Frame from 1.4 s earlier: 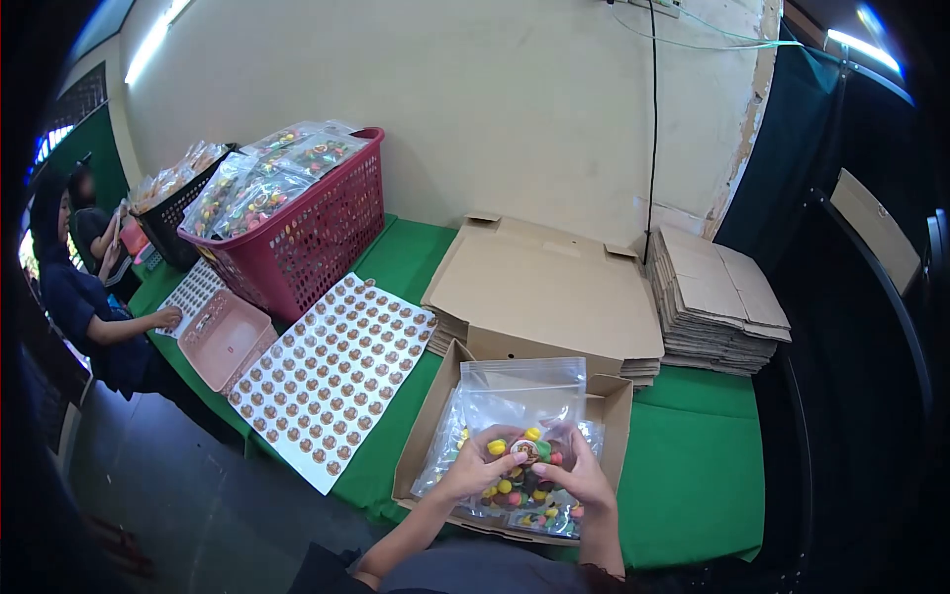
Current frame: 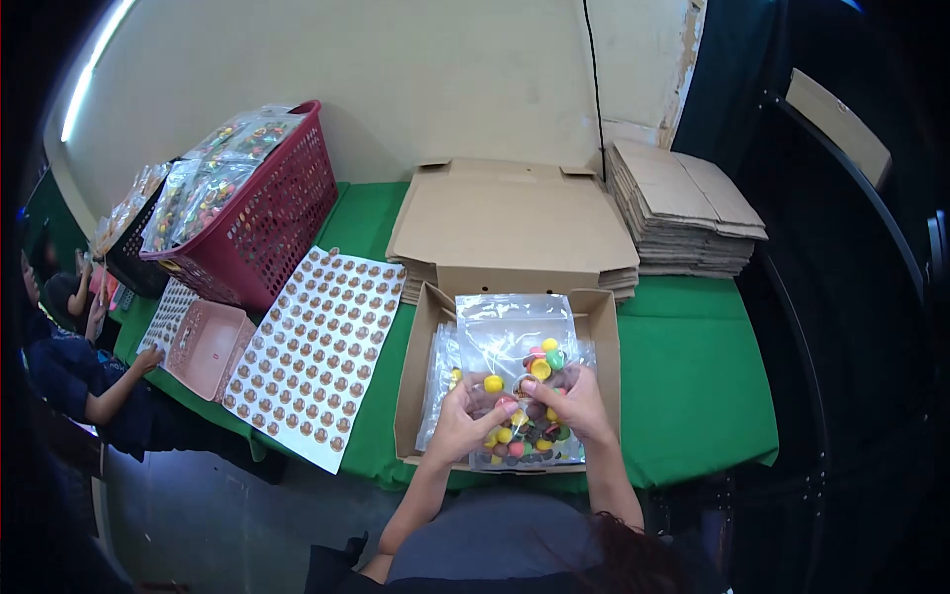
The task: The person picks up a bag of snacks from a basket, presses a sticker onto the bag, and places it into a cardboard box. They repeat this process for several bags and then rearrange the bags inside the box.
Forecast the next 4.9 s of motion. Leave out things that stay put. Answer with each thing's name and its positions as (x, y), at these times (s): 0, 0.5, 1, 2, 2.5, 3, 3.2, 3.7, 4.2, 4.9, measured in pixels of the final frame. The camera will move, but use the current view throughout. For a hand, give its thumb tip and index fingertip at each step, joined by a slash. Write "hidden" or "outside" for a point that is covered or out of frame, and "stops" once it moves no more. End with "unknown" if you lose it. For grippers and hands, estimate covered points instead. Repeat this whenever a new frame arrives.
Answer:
clear zip bag of colorful snacks: (517, 386) (512, 410) (589, 347) (567, 441) (572, 394) (556, 400) (559, 400) (557, 403) (557, 398) (562, 397)
clear zip bag of colorful snacks: (444, 383) (444, 383) (444, 383) (444, 383) (444, 383) (444, 383) (444, 383) (476, 394) (463, 402) (424, 391)
left hand: (511, 407)/(498, 380) (510, 411)/(497, 391) (477, 406)/(450, 378) (554, 390)/(556, 395) (564, 354)/(540, 334) (549, 385)/(527, 370) (539, 376)/(512, 348) (518, 417)/(485, 372) (494, 406)/(469, 368) (489, 410)/(473, 366)
right hand: (527, 387)/(527, 376) (530, 420)/(527, 402) (584, 388)/(591, 367) (596, 428)/(589, 414) (611, 342)/(604, 349) (596, 370)/(608, 343) (564, 426)/(564, 387) (549, 422)/(557, 393) (536, 427)/(521, 405) (526, 416)/(531, 408)

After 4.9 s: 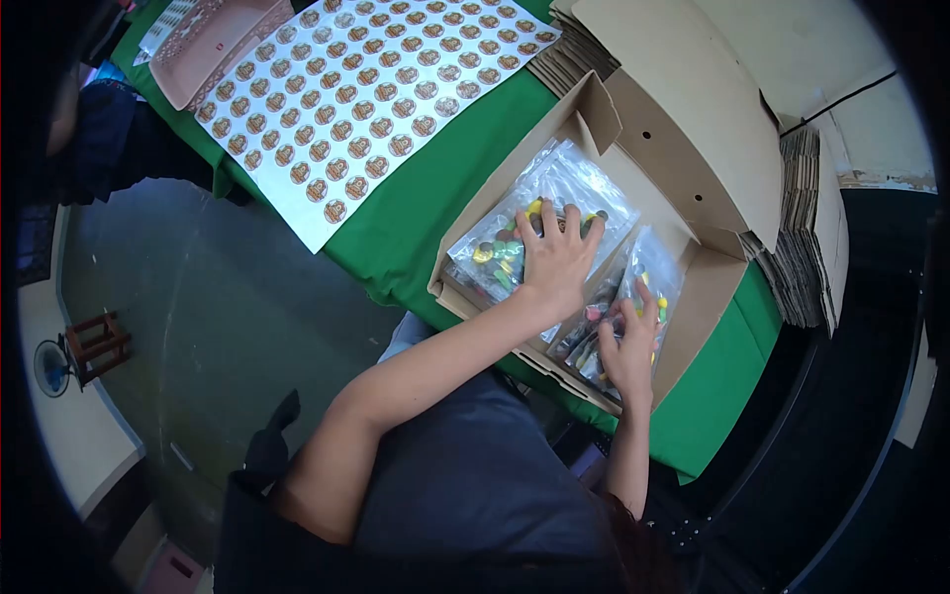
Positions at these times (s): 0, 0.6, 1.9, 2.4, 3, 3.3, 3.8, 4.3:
clear zip bag of colorful snacks: (540, 238) (536, 234) (578, 256) (577, 245) (584, 250) (595, 274) (606, 300) (592, 280)
left hand: (570, 284)/(592, 222) (572, 287)/(594, 221) (573, 269)/(592, 207) (569, 268)/(585, 206) (582, 286)/(586, 210) (595, 311)/(590, 223) (602, 281)/(610, 229) (547, 328)/(578, 270)
right hand: (605, 322)/(614, 315) (615, 326)/(616, 314) (609, 330)/(623, 300) (580, 327)/(574, 304) (596, 323)/(607, 287) (592, 323)/(600, 288) (609, 345)/(626, 319) (608, 392)/(644, 343)

